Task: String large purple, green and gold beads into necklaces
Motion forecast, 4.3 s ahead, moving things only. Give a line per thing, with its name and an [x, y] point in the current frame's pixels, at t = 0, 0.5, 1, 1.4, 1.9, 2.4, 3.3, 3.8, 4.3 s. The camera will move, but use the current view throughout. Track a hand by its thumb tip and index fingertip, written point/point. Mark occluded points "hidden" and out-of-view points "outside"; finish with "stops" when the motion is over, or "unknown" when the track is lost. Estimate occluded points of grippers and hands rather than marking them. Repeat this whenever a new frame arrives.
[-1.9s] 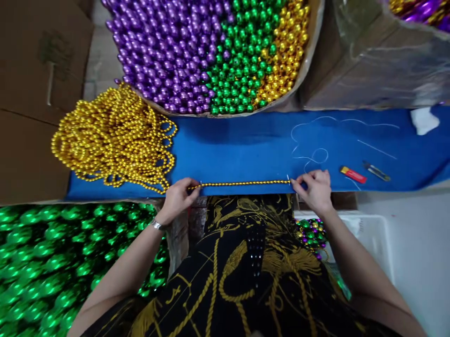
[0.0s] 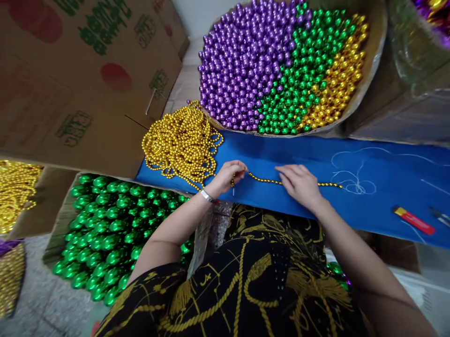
short gold bead strand on thread: [283, 183] [327, 184] [381, 186] [381, 186] [381, 186] [381, 186] [348, 185] [347, 180] [361, 183]
metal thread snips: [440, 216] [440, 216] [449, 211] outside [280, 170] [323, 178] outside [386, 226] [416, 242]
left hand: [246, 169]/[245, 171] [217, 155]/[212, 158] [228, 160]/[221, 163] [229, 162]/[223, 166] [224, 161]/[219, 166] [231, 153]/[226, 154] [347, 192]/[342, 197] [361, 201]/[355, 206] [405, 217]/[392, 217]
right hand: [283, 175]/[276, 169] [275, 173]/[272, 174] [427, 206]/[423, 199] [449, 221]/[443, 214] [280, 175]/[277, 168] [313, 179]/[314, 173] outside [373, 227]/[370, 216] [411, 242]/[401, 231]

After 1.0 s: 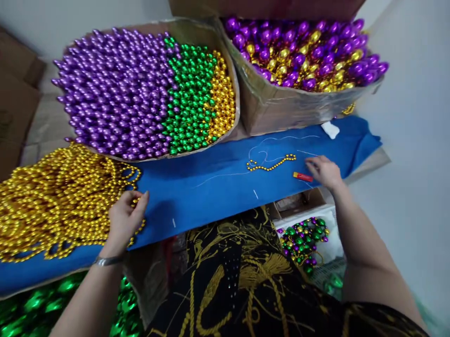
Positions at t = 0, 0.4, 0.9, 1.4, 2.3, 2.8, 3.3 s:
short gold bead strand on thread: [271, 167] [271, 167] [271, 167] [271, 167] [261, 171] [259, 168] [265, 167]
metal thread snips: [311, 165] [317, 169] [204, 183] [243, 173] [320, 176] [290, 190] [307, 192]
left hand: [148, 194]/[142, 200] [151, 195]/[147, 202] [141, 198]/[138, 206] [155, 183]/[150, 186] [262, 178]/[261, 182] [271, 180]/[270, 185] [292, 180]/[289, 183]
right hand: [305, 165]/[303, 161] [316, 169]/[314, 166] [214, 184]/[210, 178] [241, 176]/[241, 170] [313, 173]/[316, 171] [286, 194]/[284, 186] [305, 192]/[300, 187]

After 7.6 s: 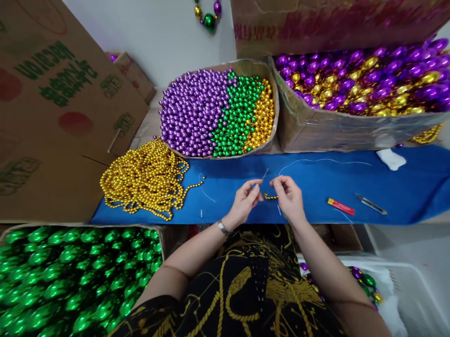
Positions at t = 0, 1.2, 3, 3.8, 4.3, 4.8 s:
short gold bead strand on thread: [271, 197] [282, 184] [294, 174] stops
long beading needle: [262, 179] [256, 189] [247, 178] [252, 189] stops
left hand: [262, 185]/[263, 183] [252, 195]/[256, 192] [249, 181]/[249, 183] [250, 193]/[253, 191] stops
right hand: [274, 182]/[271, 184] [264, 191]/[266, 197] [288, 165]/[282, 166] [258, 192]/[256, 198] [258, 193]/[256, 199] [257, 189]/[254, 190]

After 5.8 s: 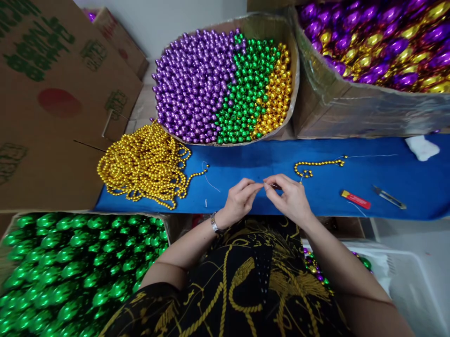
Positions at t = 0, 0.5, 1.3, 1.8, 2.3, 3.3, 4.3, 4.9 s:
short gold bead strand on thread: [315, 165] [315, 165] [309, 168] [339, 161] [357, 156] stops
long beading needle: [262, 183] [264, 182] [262, 173] hidden hidden [269, 151] [319, 141] [324, 143]
small green bead: hidden hidden hidden hidden hidden [243, 124] [325, 154] [333, 157]
left hand: [257, 190]/[265, 186] [252, 187]/[263, 186] [257, 178]/[262, 174] [230, 148]/[234, 142] [231, 126]/[236, 124] [242, 121]/[244, 119] [346, 25]/[345, 22] [345, 72]/[355, 61]
right hand: [267, 184]/[265, 187] [267, 182]/[265, 182] [270, 181]/[266, 177] unknown

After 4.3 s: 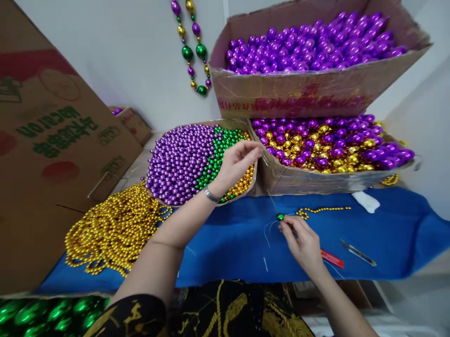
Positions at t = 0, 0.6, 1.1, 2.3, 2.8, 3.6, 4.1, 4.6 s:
long beading needle: [274, 206] [279, 207] [279, 208] [238, 213] [238, 213] [240, 216] stops
small green bead: [281, 217] [287, 219] [286, 220] [246, 225] [249, 224] [247, 223] stops
large gold bead: hidden hidden hidden [218, 190] [211, 197] [221, 206] [221, 209] [218, 208]
left hand: [260, 151]/[261, 148] [284, 156]/[286, 152] [290, 151]/[295, 152] [214, 186]/[220, 182] [216, 202]/[215, 190] [227, 214]/[224, 198] [227, 218]/[225, 202] [224, 216]/[222, 202]
right hand: [283, 225]/[281, 222] [292, 226]/[288, 224] [292, 226]/[287, 225] [252, 231]/[248, 230] [256, 232]/[252, 228] [252, 228]/[248, 226] stops

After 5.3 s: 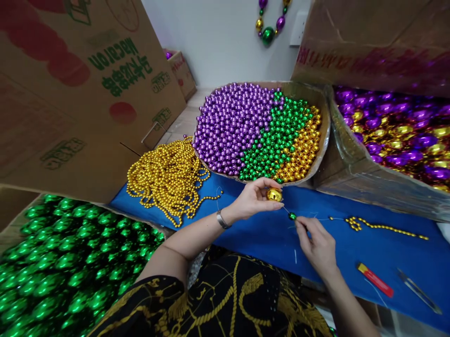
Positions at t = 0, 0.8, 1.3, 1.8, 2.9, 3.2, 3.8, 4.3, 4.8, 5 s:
long beading needle: [286, 210] [283, 210] [287, 197] [289, 195] [281, 192] [280, 193] [284, 210] [290, 202] [254, 214] [247, 214]
large gold bead: [274, 195] [275, 196] [291, 205] [293, 203] [286, 200] [285, 202] [284, 218] [283, 231] hidden hidden
small purple bead: hidden hidden hidden hidden [273, 176] [277, 181] [276, 210] [276, 230] hidden hidden
large green bead: hidden hidden hidden hidden hidden hidden hidden hidden [105, 213] [186, 190]
left hand: [282, 210]/[279, 189] [284, 208]/[280, 189] [258, 156]/[260, 152] [250, 148]/[254, 149] [274, 172]/[276, 171] [280, 182]/[281, 177] [276, 202]/[278, 198] [144, 229]/[132, 226] [126, 208]/[114, 201] [169, 186]/[184, 178]
right hand: [297, 224]/[293, 220] [292, 225]/[288, 222] [299, 222]/[297, 220] [301, 220]/[299, 219] [299, 221]/[295, 219] [297, 222]/[293, 219] [293, 222]/[286, 215] [289, 223]/[286, 213] [269, 229]/[265, 223] [264, 231]/[258, 224]

